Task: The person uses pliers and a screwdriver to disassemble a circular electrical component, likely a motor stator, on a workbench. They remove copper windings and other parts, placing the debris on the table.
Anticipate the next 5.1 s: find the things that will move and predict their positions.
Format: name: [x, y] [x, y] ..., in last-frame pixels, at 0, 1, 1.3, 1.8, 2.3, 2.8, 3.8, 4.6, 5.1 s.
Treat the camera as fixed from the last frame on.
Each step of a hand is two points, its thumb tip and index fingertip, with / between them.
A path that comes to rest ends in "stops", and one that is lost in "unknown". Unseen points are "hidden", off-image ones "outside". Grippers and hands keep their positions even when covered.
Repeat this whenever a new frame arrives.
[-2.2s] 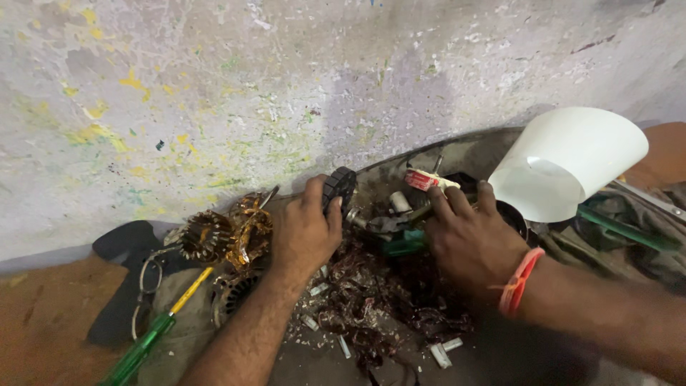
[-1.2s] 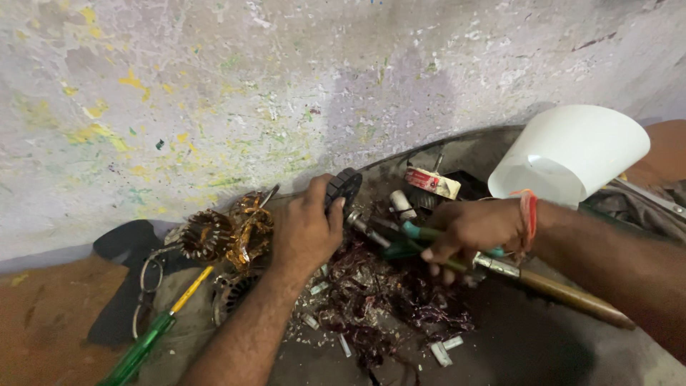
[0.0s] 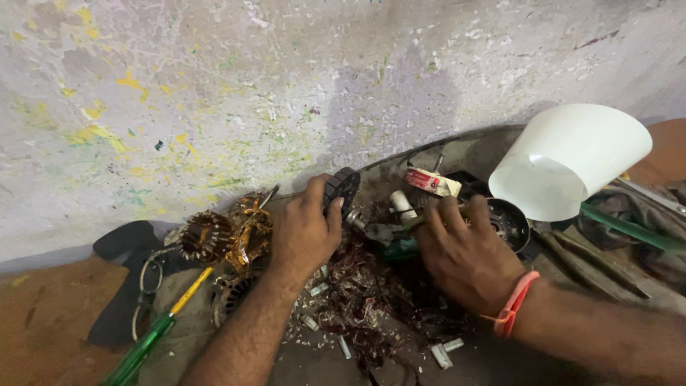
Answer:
dark round motor stator with shaft: [342, 193] [344, 195] [345, 196] [346, 197] [347, 200] [349, 200] [351, 209] [347, 204] [335, 190]
green-handled cutting pliers: [413, 228] [418, 225] [417, 225] [414, 230] [409, 228] [426, 244] [399, 229] [415, 229] [422, 221]
left hand: [339, 200]/[326, 180] [341, 203]/[332, 179] [343, 203]/[333, 180] [343, 207]/[333, 185] [347, 204]/[337, 178] [347, 202]/[340, 178] [346, 213]/[345, 183] [343, 207]/[337, 183] [335, 199]/[317, 170]
right hand: [437, 259]/[425, 218] [447, 249]/[435, 224] [450, 260]/[441, 234] [438, 253]/[432, 233] [438, 254]/[436, 226] [444, 278]/[431, 264] [428, 248]/[414, 223] [464, 254]/[443, 227] [457, 251]/[450, 224]

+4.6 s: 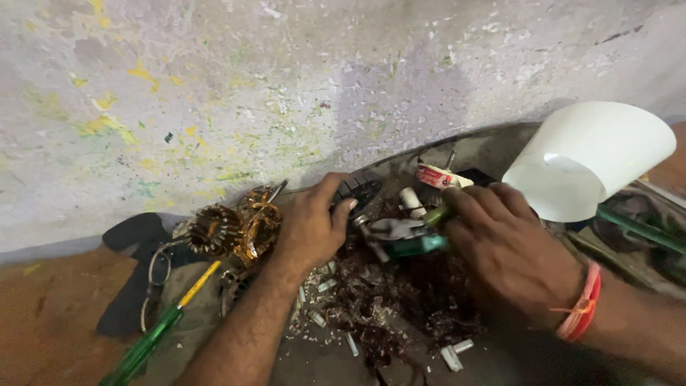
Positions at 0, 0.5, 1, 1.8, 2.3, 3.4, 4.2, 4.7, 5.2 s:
dark round motor stator with shaft: [355, 200] [343, 187] [345, 187] [346, 188] [346, 187] [336, 208] [337, 212] [352, 213] [351, 203]
green-handled cutting pliers: [424, 227] [430, 219] [430, 209] [423, 222] [428, 233] [459, 286] stops
green-handled screwdriver: [413, 248] [413, 248] [413, 248] [413, 248] [413, 248] [413, 248] [410, 150] [407, 193] [406, 178]
left hand: [351, 204]/[345, 180] [343, 195]/[326, 166] [344, 197]/[326, 165] [344, 198]/[329, 166] [343, 198]/[328, 167] [358, 249]/[332, 160] [366, 257]/[335, 163] [368, 262]/[349, 164] [351, 232]/[341, 189]
right hand: [474, 254]/[453, 226] [467, 250]/[459, 223] [456, 244]/[451, 208] [449, 249]/[445, 216] [434, 266]/[445, 256] [460, 250]/[441, 222] [392, 183]/[391, 157] [392, 214]/[388, 196] [380, 206]/[384, 185]

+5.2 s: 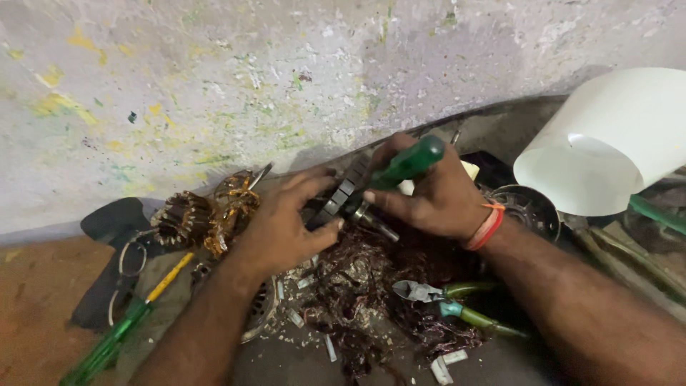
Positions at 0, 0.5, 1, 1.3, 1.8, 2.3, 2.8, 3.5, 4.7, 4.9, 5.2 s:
green-handled screwdriver: [397, 170] [404, 177] [411, 167] [486, 151] [435, 178] [427, 190] [406, 195] [405, 179] [432, 167] [438, 150] [395, 221]
left hand: [340, 229]/[331, 179] [338, 228]/[331, 179] [336, 230]/[329, 180] [338, 227]/[336, 176] [340, 230]/[336, 176] [340, 230]/[336, 177] [340, 234]/[338, 178] [341, 236]/[337, 178] [342, 221]/[326, 200] [345, 234]/[320, 192] [344, 229]/[326, 194]
right hand: [368, 203]/[374, 178] [376, 200]/[377, 189] [372, 184]/[374, 181] [441, 178]/[438, 182] [407, 205]/[409, 206] [411, 220]/[406, 210] [382, 226]/[388, 214] [363, 202]/[399, 185] [390, 196]/[399, 188] [403, 173]/[405, 169] [371, 237]/[382, 223]

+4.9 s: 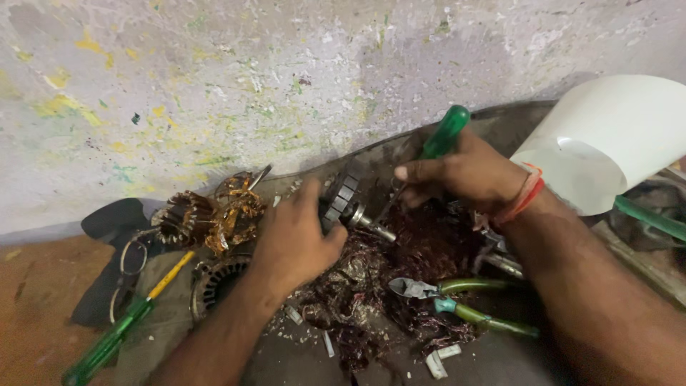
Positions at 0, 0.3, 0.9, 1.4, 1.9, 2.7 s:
dark round motor stator with shaft: [343, 199] [346, 195] [340, 197] [345, 196] [344, 195] [313, 184]
green-handled screwdriver: [433, 150] [392, 217] [421, 162] [417, 168] [395, 194] [414, 182]
left hand: [344, 231]/[319, 190] [342, 226]/[325, 192] [338, 221]/[324, 197] [341, 225]/[323, 191] [341, 231]/[324, 199] [317, 201]/[308, 196]
right hand: [400, 171]/[401, 168] [369, 232]/[379, 218] [383, 183]/[392, 178] [380, 189]/[388, 177] [363, 219]/[386, 204] [400, 206]/[413, 192]

